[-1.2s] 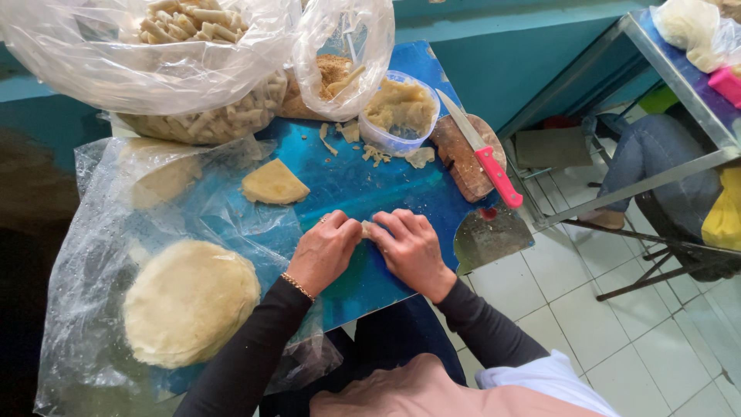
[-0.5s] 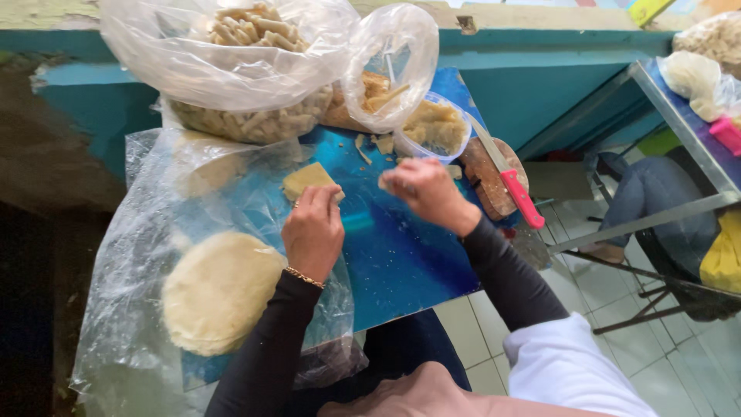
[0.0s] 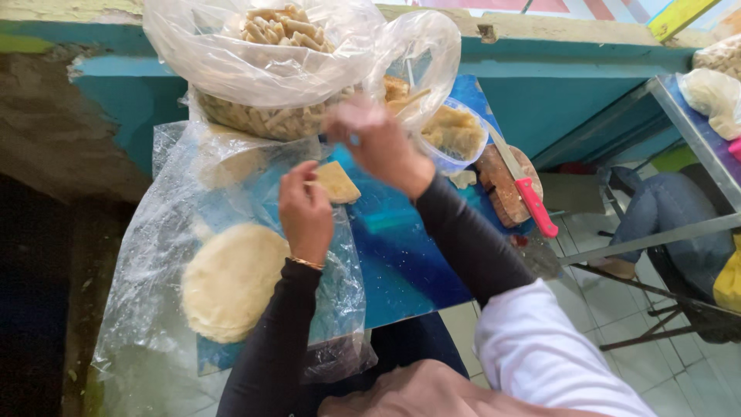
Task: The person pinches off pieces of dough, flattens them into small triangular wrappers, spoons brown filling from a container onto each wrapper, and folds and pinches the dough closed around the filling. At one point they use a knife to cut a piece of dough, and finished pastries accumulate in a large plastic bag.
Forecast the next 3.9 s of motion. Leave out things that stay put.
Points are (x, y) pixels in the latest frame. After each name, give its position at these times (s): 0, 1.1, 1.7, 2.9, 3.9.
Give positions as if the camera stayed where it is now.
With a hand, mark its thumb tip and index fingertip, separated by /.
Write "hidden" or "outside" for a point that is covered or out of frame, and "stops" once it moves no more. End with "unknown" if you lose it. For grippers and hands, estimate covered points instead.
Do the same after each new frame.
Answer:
single thin dough wrapper: hidden hidden (326, 174) (327, 177) (403, 221)
left hand: (313, 185)/(312, 168) (296, 179)/(299, 171) (321, 180)/(323, 183) (333, 191)/(314, 166) (329, 194)/(318, 171)
right hand: (337, 133)/(331, 127) (334, 185)/(335, 179) (342, 186)/(339, 182) (341, 183)/(339, 182) (418, 224)/(415, 219)

